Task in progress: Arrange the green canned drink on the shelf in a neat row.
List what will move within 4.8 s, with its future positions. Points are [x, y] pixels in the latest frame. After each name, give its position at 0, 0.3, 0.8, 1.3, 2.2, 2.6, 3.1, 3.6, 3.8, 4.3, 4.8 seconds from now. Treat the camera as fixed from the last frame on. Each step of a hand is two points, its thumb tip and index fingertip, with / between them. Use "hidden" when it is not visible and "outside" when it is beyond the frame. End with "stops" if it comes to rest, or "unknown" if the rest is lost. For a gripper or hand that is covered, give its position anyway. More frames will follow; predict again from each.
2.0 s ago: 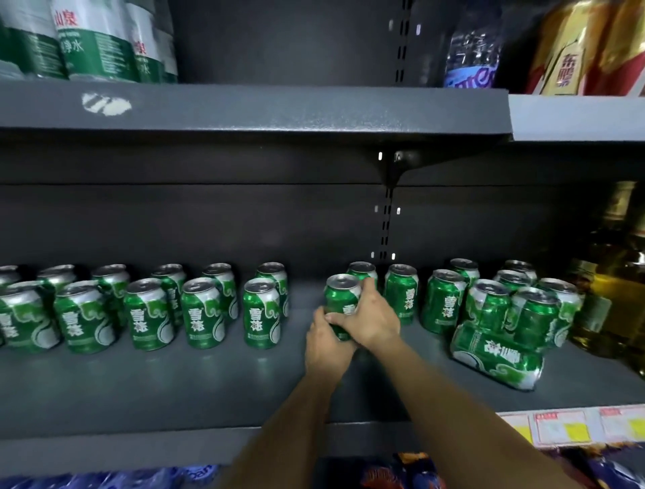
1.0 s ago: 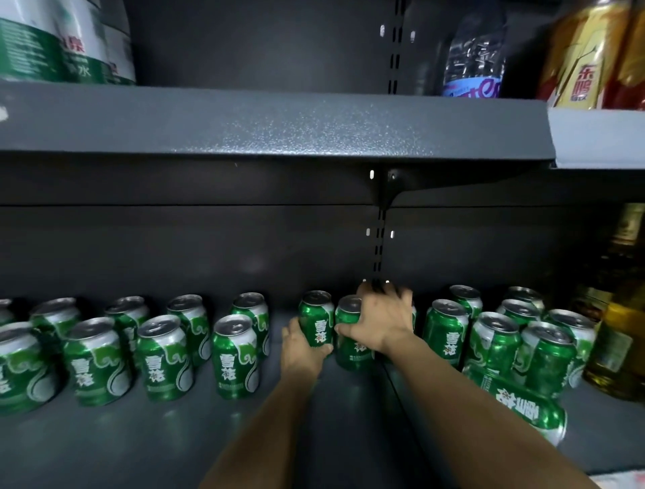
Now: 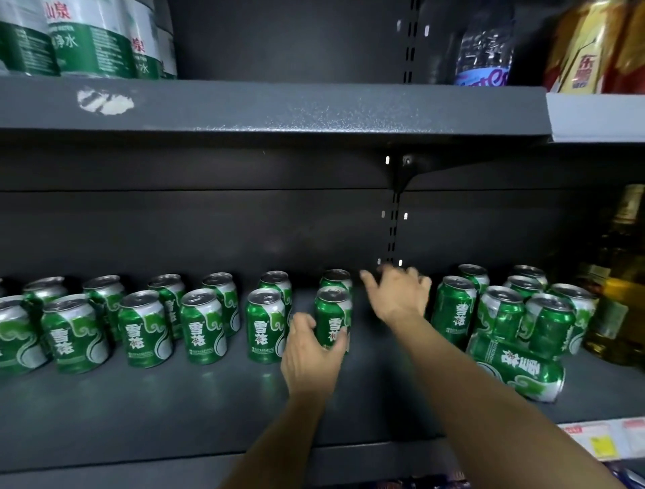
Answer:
green drink can: [414, 297] [414, 297] [394, 293] stops
green drink can: [516, 366] [516, 366] [516, 366] [534, 373] [562, 386] [493, 341] [415, 322] [413, 321] [412, 321] stops
left hand: [343, 329]/[315, 328] [392, 327]/[378, 331] [409, 321]/[372, 292] [376, 300]/[349, 270] [503, 385]/[520, 336] [480, 343]/[436, 312] [413, 331]/[382, 302] [420, 341]/[382, 313] [412, 341]/[388, 318] [406, 336]/[385, 318] [357, 332]/[311, 310]
right hand: [364, 267]/[379, 272] [400, 290]/[419, 260] [384, 282]/[399, 266] [402, 266]/[414, 263] [531, 295]/[527, 301] [470, 302]/[467, 289] [396, 317]/[404, 285] [395, 298]/[401, 282] [403, 305]/[402, 286] [390, 324]/[399, 296] [392, 324]/[400, 296]

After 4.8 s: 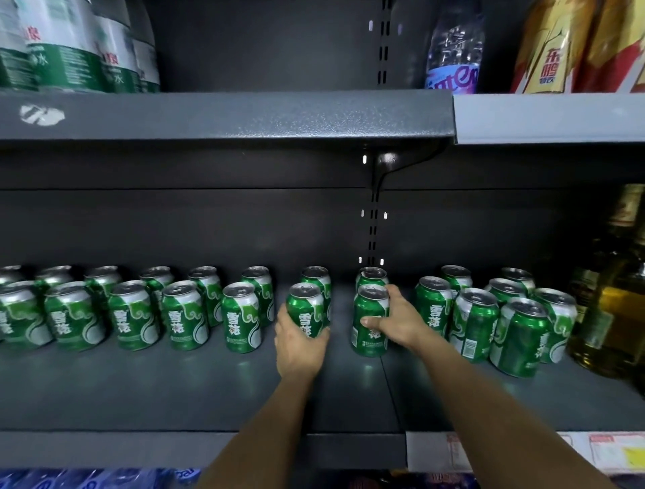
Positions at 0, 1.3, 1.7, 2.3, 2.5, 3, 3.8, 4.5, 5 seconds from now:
green drink can: [370, 320] [249, 332] [75, 351] outside outside outside outside stops
left hand: [328, 328]/[286, 305] [262, 372]/[227, 322] [79, 378]/[69, 347] outside outside outside [86, 409]/[104, 372] [373, 357]/[361, 321] [392, 301]/[351, 276]
right hand: [361, 322]/[374, 294] [220, 333]/[260, 306] [33, 363]/[92, 319] outside outside outside [152, 412]/[204, 394] [423, 357]/[448, 331] [408, 287]/[445, 269]

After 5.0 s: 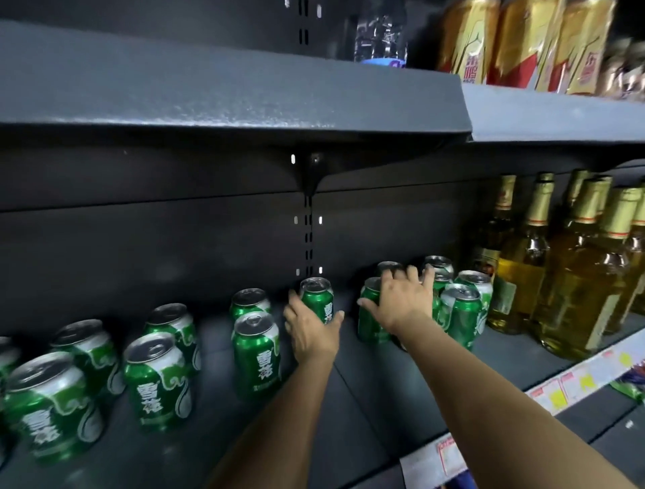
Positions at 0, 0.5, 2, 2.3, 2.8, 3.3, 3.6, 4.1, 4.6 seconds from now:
green drink can: [316, 300] [326, 314] outside outside outside outside outside outside outside
green drink can: [373, 311] [356, 300] outside outside outside outside outside outside outside
left hand: [342, 312]/[291, 292] [350, 324]/[309, 314] outside outside outside outside outside outside outside
right hand: [357, 294]/[386, 269] [350, 314]/[365, 270] outside outside outside outside outside outside outside

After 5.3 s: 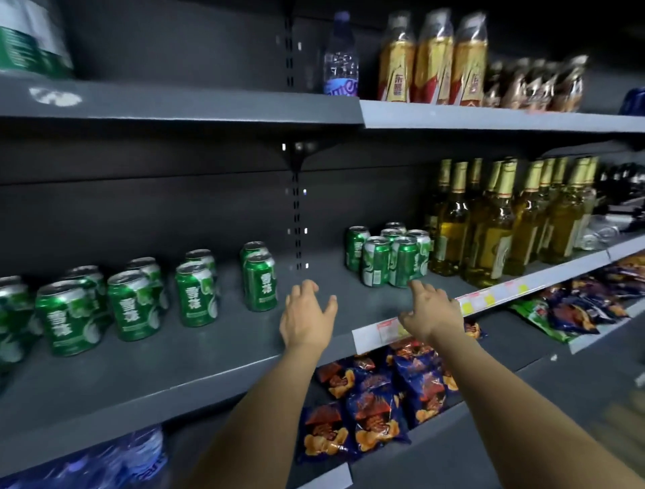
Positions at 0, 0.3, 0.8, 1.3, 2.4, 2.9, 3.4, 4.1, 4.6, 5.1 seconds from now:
green drink can: [375, 261] [375, 261] [375, 257] [350, 264] [67, 345] [50, 338] [56, 335] [56, 334] [50, 342] [50, 342]
green drink can: [403, 261] [403, 261] [403, 259] [384, 257] [163, 315] [140, 318] [143, 320] [126, 323] stops
left hand: [332, 292]/[318, 286] [357, 278]/[340, 269] [393, 272]/[362, 253] [369, 279]/[342, 267] [98, 363]/[59, 345] [80, 356]/[35, 336] [70, 357]/[35, 340] [65, 355]/[23, 334] [146, 344]/[124, 337] [344, 291]/[327, 285]
right hand: [401, 308]/[410, 283] [403, 274]/[417, 259] [395, 264]/[419, 248] [383, 269]/[398, 248] [136, 334]/[182, 301] [111, 334]/[165, 311] [122, 352]/[166, 319] [109, 354]/[155, 322] [278, 327]/[301, 295] [412, 296]/[427, 272]

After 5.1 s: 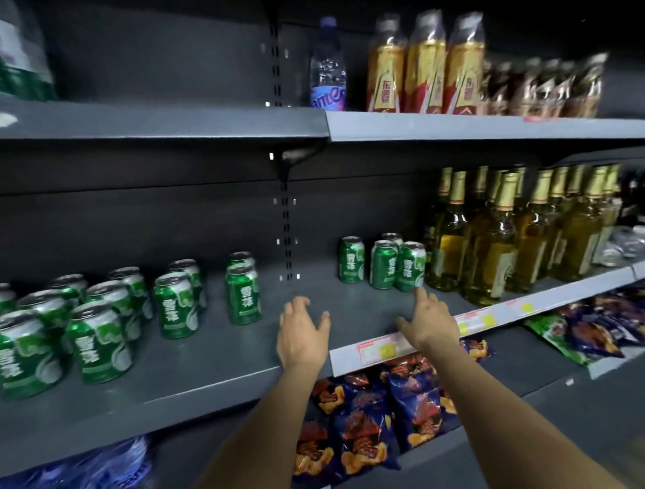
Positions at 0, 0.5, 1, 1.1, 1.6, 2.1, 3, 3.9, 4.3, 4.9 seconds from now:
green drink can: [383, 265] [383, 265] [385, 259] [384, 259] [350, 275] [214, 307] [180, 317] [176, 321] stops
green drink can: [410, 266] [413, 261] [412, 263] [412, 264] [387, 270] [265, 298] [252, 310] [249, 305] stops
left hand: [322, 308]/[307, 300] [383, 283]/[358, 264] [398, 271]/[375, 258] [398, 271]/[376, 261] [366, 288]/[342, 277] [231, 322]/[197, 303] [189, 331]/[161, 312] [307, 293]/[295, 286] [350, 280]/[330, 270] [368, 264]/[342, 259]
right hand: [396, 315]/[415, 290] [405, 265]/[428, 252] [401, 267]/[425, 268] [401, 267]/[422, 270] [379, 278]/[403, 275] [247, 309]/[276, 305] [240, 323]/[255, 311] [358, 294]/[370, 275] [394, 273]/[404, 257] [381, 263]/[397, 254]

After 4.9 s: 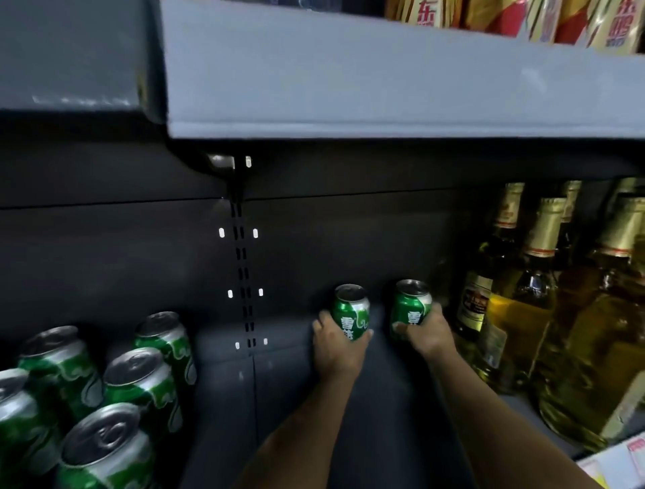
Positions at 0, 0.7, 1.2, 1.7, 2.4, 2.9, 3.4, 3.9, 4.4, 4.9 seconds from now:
green drink can: [351, 312] [277, 458] hidden hidden outside outside outside outside outside outside
green drink can: [411, 305] [364, 411] outside hidden outside outside outside outside outside outside
left hand: [373, 330]/[333, 316] [318, 484]/[245, 449] unknown
right hand: [393, 327]/[419, 312] [332, 442]/[381, 408] outside unknown

